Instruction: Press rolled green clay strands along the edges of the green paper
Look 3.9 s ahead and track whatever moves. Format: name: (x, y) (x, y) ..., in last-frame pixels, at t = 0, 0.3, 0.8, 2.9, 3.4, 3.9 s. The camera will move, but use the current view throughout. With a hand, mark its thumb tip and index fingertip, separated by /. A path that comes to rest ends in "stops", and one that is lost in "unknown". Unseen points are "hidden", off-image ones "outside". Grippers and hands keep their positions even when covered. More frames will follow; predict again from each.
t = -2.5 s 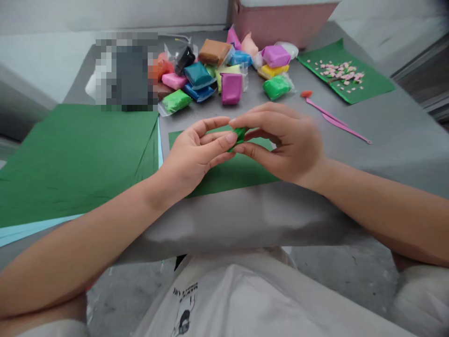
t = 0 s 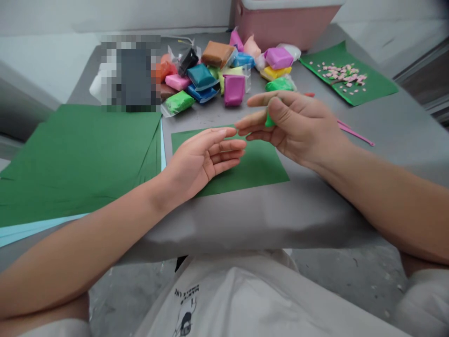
green clay piece: (270, 118) (269, 106) (278, 109) hidden hidden (241, 129)
right hand: (265, 95)/(249, 106) (250, 130)/(243, 100) (270, 88)/(256, 116) (160, 97)/outside (199, 136)/(130, 62) (211, 204)/(156, 69)

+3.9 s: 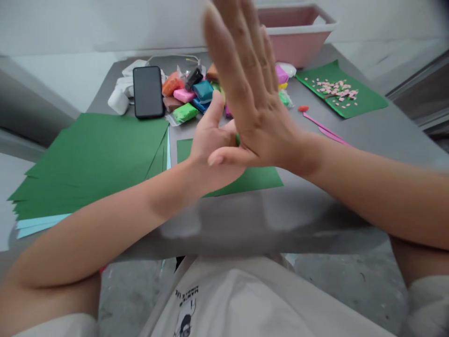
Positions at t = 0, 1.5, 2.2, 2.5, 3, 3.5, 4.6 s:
green clay piece: (238, 139) (243, 146) (241, 145) (248, 149) (248, 142) (250, 144) (239, 150)
left hand: (228, 82)/(276, 102) (254, 145)/(234, 138) (254, 150)/(242, 138) (255, 142)/(246, 145) (253, 142)/(243, 141) (258, 142)/(240, 148) (254, 134)/(240, 146)
right hand: (208, 198)/(169, 93) (242, 149)/(237, 144) (238, 166)/(235, 133) (241, 158)/(238, 154) (248, 143)/(243, 142) (243, 152)/(235, 147) (268, 105)/(268, 117)

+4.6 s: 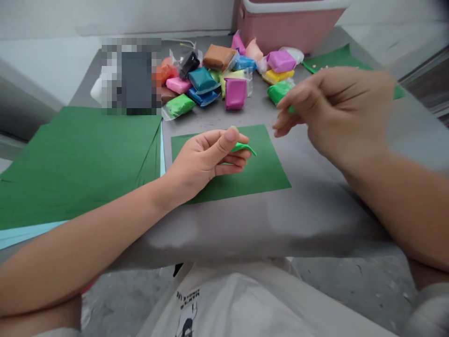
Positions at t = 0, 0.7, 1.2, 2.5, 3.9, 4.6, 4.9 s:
green clay piece: (243, 148) (237, 147) (233, 146) (232, 135) (234, 137) (237, 138) (240, 139)
small green clay lump: (291, 110) (275, 116) (267, 120) (245, 152) hidden hidden hidden
left hand: (262, 129)/(243, 143) (249, 134)/(240, 129) (246, 117)/(241, 141) (230, 124)/(248, 137) (236, 130)/(243, 133) (253, 138)/(241, 138) (246, 128)/(247, 134)
right hand: (281, 92)/(276, 108) (262, 115)/(253, 125) (249, 125)/(255, 122) (242, 162)/(237, 145) (275, 115)/(278, 87) (264, 139)/(275, 123) (268, 112)/(273, 115)

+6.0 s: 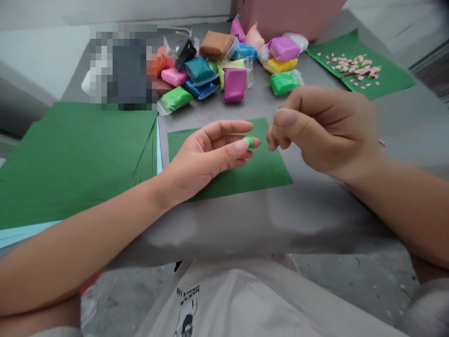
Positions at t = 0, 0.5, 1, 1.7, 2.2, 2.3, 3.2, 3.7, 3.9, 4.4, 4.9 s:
green clay piece: (248, 142) (257, 145) (273, 124) (280, 108) (277, 113) (280, 115) (278, 114) (276, 122) (279, 108) (277, 99) (271, 111)
left hand: (254, 142)/(250, 130) (266, 143)/(250, 135) (241, 125)/(246, 131) (258, 125)/(234, 148) (269, 121)/(224, 165) (271, 114)/(221, 168) (243, 74)/(204, 161) (260, 131)/(241, 144) (252, 125)/(239, 144) (229, 90)/(239, 140) (233, 95)/(238, 141)
right hand: (262, 119)/(277, 141) (245, 157)/(246, 147) (254, 130)/(261, 134) (274, 108)/(259, 111) (262, 123)/(260, 120) (263, 126)/(262, 125) (259, 120)/(258, 120) (257, 122)/(261, 128) (271, 109)/(260, 114) (275, 97)/(272, 93) (256, 129)/(271, 99)

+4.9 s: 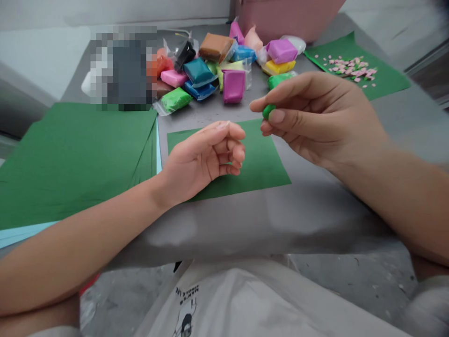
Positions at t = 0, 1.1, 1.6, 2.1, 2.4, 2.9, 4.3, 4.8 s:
green clay piece: (269, 112) (277, 108) (287, 113) (276, 109) (276, 108) (262, 143) (257, 149) (263, 147)
left hand: (231, 96)/(237, 141) (233, 98)/(237, 141) (233, 97)/(237, 141) (240, 112)/(235, 141) (251, 123)/(236, 143) (266, 140)/(241, 135) (250, 122)/(241, 138) (276, 139)/(243, 137)
right hand: (254, 129)/(269, 100) (265, 111)/(267, 103) (284, 100)/(274, 119) (269, 113)/(269, 104) (260, 118)/(272, 100) (249, 144)/(250, 87) (251, 151)/(238, 156) (243, 156)/(236, 153)

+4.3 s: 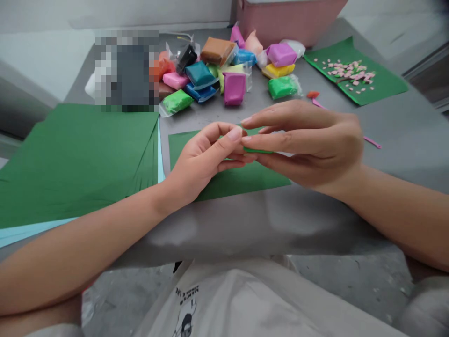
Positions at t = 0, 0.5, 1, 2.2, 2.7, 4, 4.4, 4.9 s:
green clay piece: (257, 151) (262, 148) (254, 145) (260, 148) (257, 146) (224, 115) (253, 3) (219, 74)
left hand: (250, 124)/(242, 139) (275, 141)/(244, 139) (263, 144)/(236, 132) (233, 121)/(237, 139) (254, 128)/(243, 141) (199, 68)/(240, 58) (194, 44)/(248, 8) (184, 41)/(228, 13)
right hand: (251, 152)/(239, 157) (243, 157)/(236, 154) (245, 154)/(236, 135) (247, 151)/(254, 158) (246, 152)/(239, 150) (222, 116)/(227, 127) outside/(253, 32) (209, 77)/(227, 75)

